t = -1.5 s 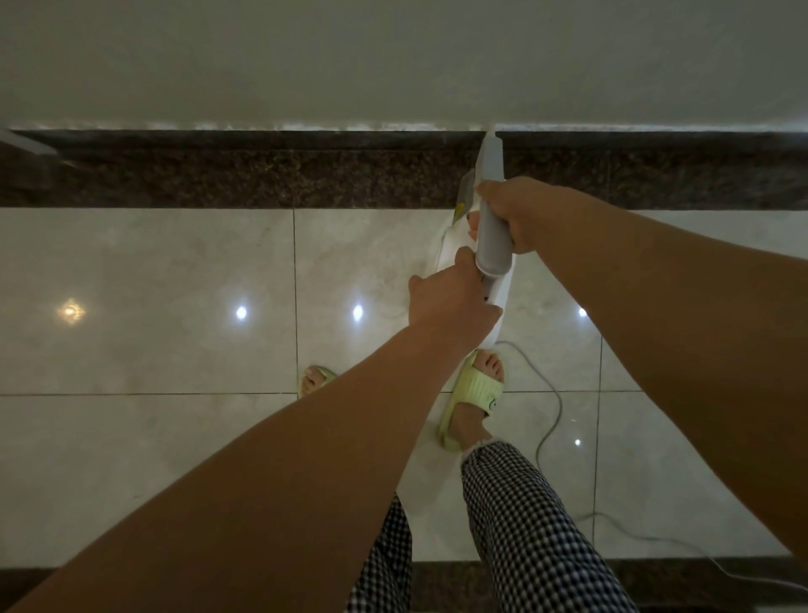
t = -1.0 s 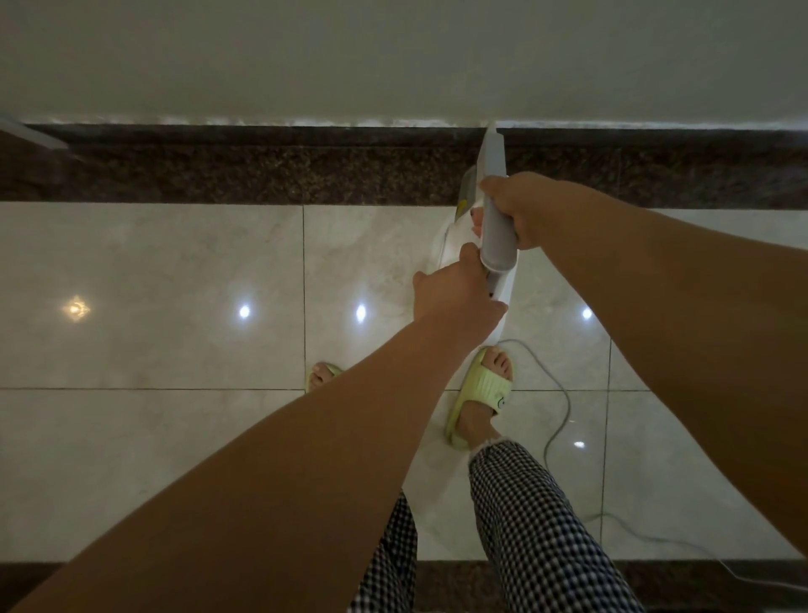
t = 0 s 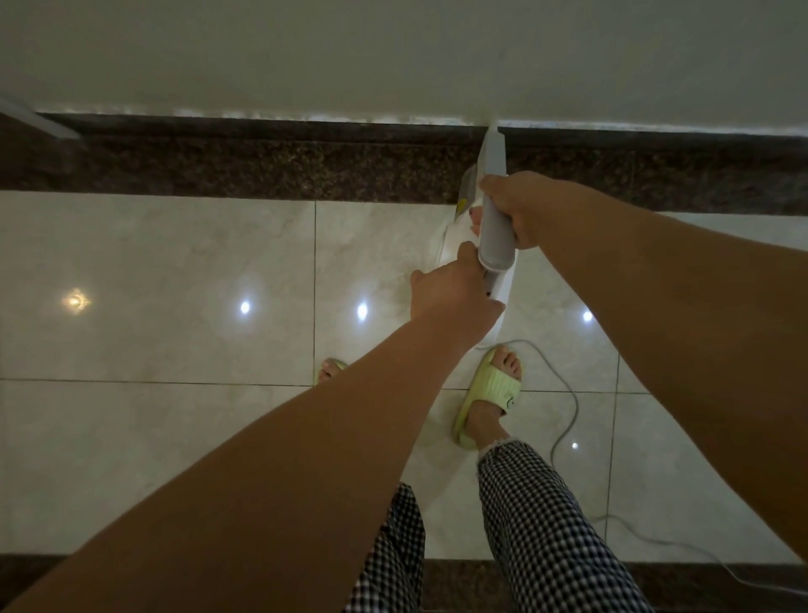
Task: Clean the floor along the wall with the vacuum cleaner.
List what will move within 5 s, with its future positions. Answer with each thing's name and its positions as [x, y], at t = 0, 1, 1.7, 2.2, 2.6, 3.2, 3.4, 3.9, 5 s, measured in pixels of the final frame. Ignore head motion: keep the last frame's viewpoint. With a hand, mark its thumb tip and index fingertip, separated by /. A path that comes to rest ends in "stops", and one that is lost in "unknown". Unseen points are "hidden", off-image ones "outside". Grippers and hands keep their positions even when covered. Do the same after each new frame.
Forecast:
white and gray handheld vacuum cleaner: [485, 230] [455, 230] [423, 230] [389, 229] [394, 223] [520, 211] [524, 191] [412, 194] [263, 219]
left hand: [500, 295]/[476, 266] [470, 295]/[444, 265] [435, 294]/[409, 265] [399, 294]/[373, 265] [394, 302]/[384, 277] [507, 271]/[505, 236] [508, 247]/[507, 217] [396, 253]/[391, 225] [233, 274]/[244, 247]
right hand: [476, 179]/[486, 202] [446, 178]/[461, 199] [411, 180]/[426, 201] [379, 179]/[395, 199] [407, 189]/[406, 214] [531, 178]/[524, 200] [529, 162]/[522, 182] [409, 167]/[415, 189] [285, 189]/[290, 216]

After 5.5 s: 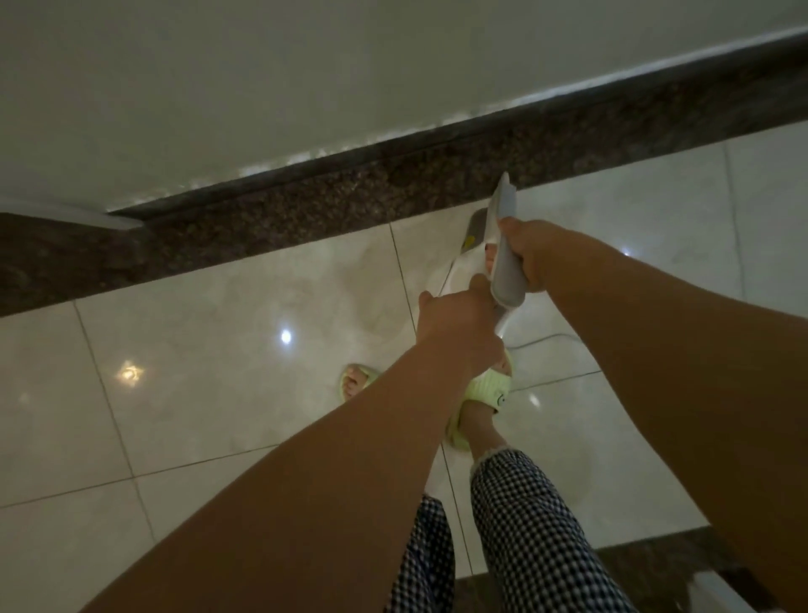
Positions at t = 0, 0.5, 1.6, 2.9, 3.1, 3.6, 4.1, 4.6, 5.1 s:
white and gray handheld vacuum cleaner: [491, 257] [567, 199] [544, 194] [496, 210] [485, 212] [466, 219] [455, 227] [441, 234] [423, 242]
left hand: [491, 329]/[483, 295] [584, 297]/[568, 262] [577, 270]/[542, 241] [523, 285]/[484, 250] [510, 289]/[471, 250] [490, 295]/[452, 258] [480, 305]/[443, 271] [468, 312]/[430, 275] [447, 322]/[409, 287]
right hand: [493, 214]/[489, 241] [561, 151]/[563, 181] [532, 144]/[545, 170] [479, 159]/[498, 186] [470, 161]/[489, 189] [449, 164]/[476, 192] [439, 175]/[467, 197] [425, 182]/[454, 203] [404, 191]/[434, 211]

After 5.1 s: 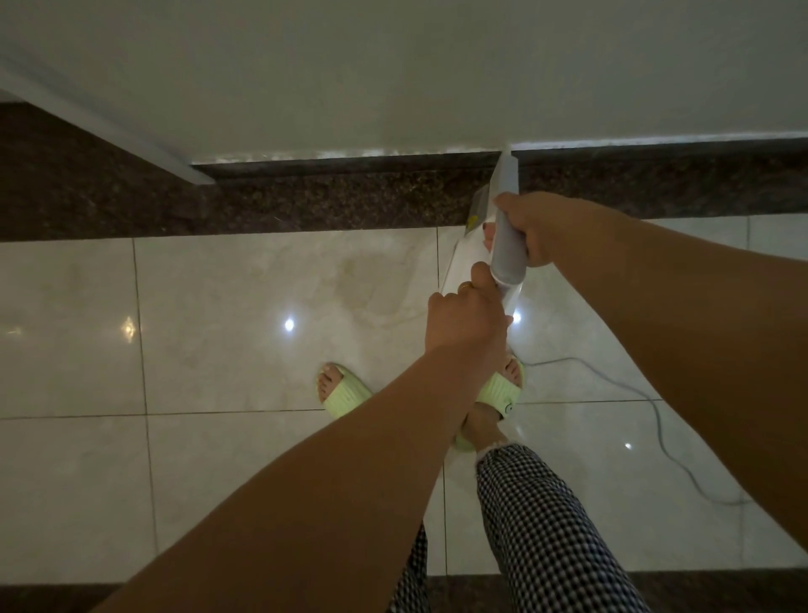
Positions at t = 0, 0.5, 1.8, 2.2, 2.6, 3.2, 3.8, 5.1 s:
white and gray handheld vacuum cleaner: [495, 239] [480, 241] [432, 244] [418, 245] [405, 248] [389, 252] [374, 252] [355, 254]
left hand: [507, 305]/[481, 271] [493, 305]/[467, 270] [440, 306]/[416, 273] [425, 308]/[402, 275] [414, 312]/[390, 282] [398, 316]/[373, 285] [385, 317]/[358, 286] [367, 320]/[338, 288]
right hand: [487, 195]/[502, 218] [474, 200]/[488, 223] [430, 203]/[440, 228] [414, 206]/[425, 229] [400, 208]/[410, 231] [384, 212]/[400, 232] [369, 213]/[386, 232] [346, 216]/[367, 234]

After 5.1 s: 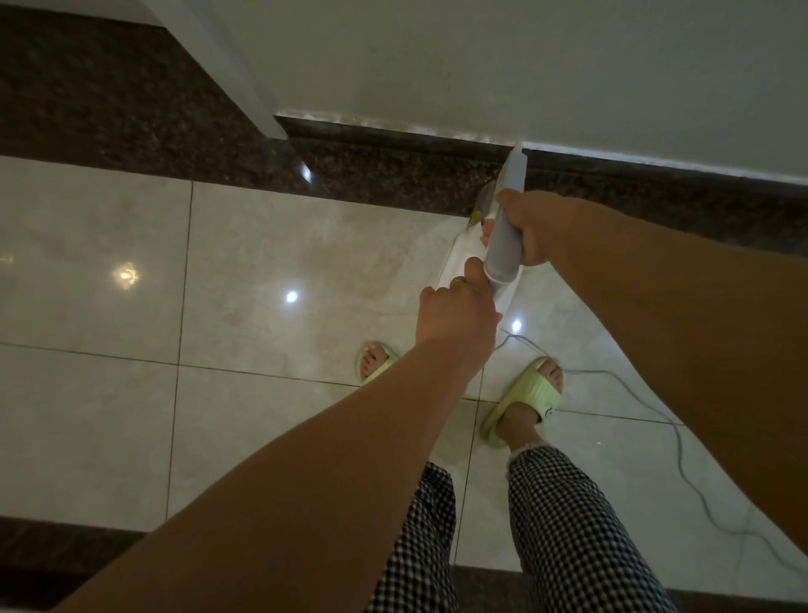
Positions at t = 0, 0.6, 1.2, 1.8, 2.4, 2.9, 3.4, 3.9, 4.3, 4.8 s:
white and gray handheld vacuum cleaner: [492, 235] [530, 243] [475, 237] [536, 256] [517, 236] [497, 228] [481, 223] [471, 221] [465, 221] [458, 219]
left hand: [499, 303]/[475, 267] [516, 300]/[514, 268] [473, 290]/[458, 262] [541, 320]/[529, 292] [519, 305]/[506, 272] [498, 293]/[480, 259] [483, 290]/[462, 251] [473, 287]/[452, 251] [468, 287]/[447, 251] [461, 286]/[439, 252]
right hand: [488, 194]/[496, 216] [539, 212]/[530, 234] [474, 200]/[466, 221] [539, 219]/[535, 241] [521, 195]/[518, 221] [495, 185]/[499, 211] [478, 180]/[487, 205] [466, 178]/[479, 204] [459, 176]/[472, 203] [453, 176]/[467, 202]

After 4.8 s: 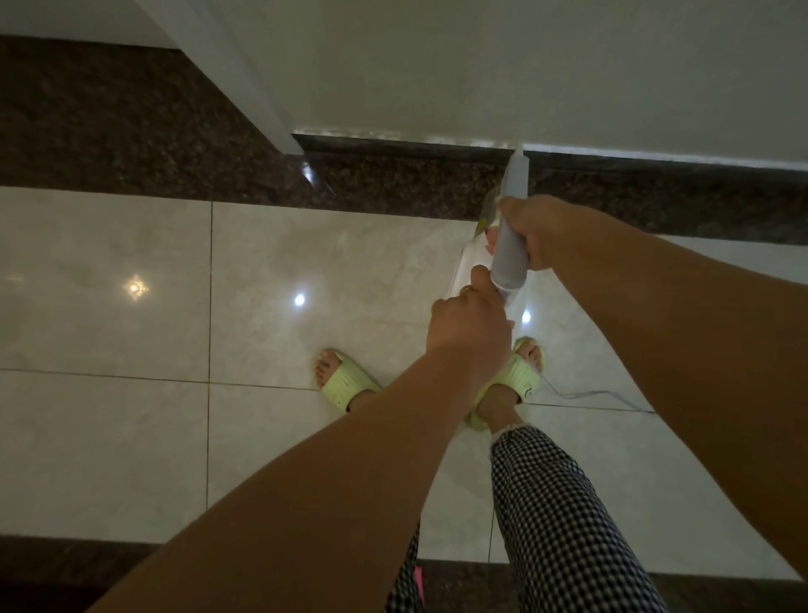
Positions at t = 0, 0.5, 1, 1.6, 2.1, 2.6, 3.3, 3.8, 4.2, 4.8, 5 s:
white and gray handheld vacuum cleaner: [499, 241] [493, 240] [489, 239] [472, 239] [432, 237] [376, 232] [410, 232] [419, 235] [400, 227] [371, 230] [362, 230]
left hand: [508, 309]/[484, 277] [502, 308]/[478, 275] [498, 307]/[472, 272] [482, 308]/[457, 274] [442, 306]/[417, 274] [377, 299]/[355, 265] [411, 302]/[393, 267] [425, 300]/[403, 270] [403, 290]/[378, 253] [374, 295]/[347, 259] [366, 295]/[337, 258]
right hand: [490, 197]/[503, 220] [483, 196]/[499, 218] [480, 197]/[491, 220] [466, 197]/[476, 219] [425, 192]/[440, 219] [374, 190]/[390, 217] [408, 191]/[415, 216] [415, 191]/[412, 210] [394, 181]/[395, 203] [363, 187]/[368, 207] [352, 187]/[361, 208]

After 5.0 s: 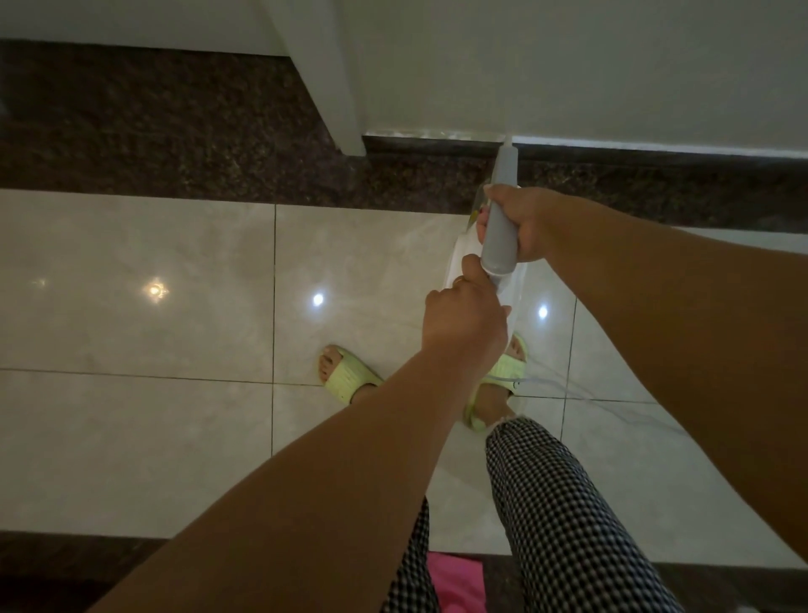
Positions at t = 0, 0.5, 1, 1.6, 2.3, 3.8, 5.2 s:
white and gray handheld vacuum cleaner: [491, 231] [470, 233] [456, 231] [441, 234] [416, 239] [382, 241] [323, 253]
left hand: [504, 296]/[473, 260] [484, 296]/[452, 262] [471, 297]/[438, 264] [456, 299]/[421, 265] [431, 301]/[398, 270] [398, 305]/[365, 275] [338, 312]/[303, 290]
right hand: [478, 189]/[478, 210] [456, 191]/[458, 212] [440, 190]/[446, 212] [423, 192]/[430, 213] [398, 197]/[407, 216] [362, 202]/[374, 220] [293, 214]/[316, 226]

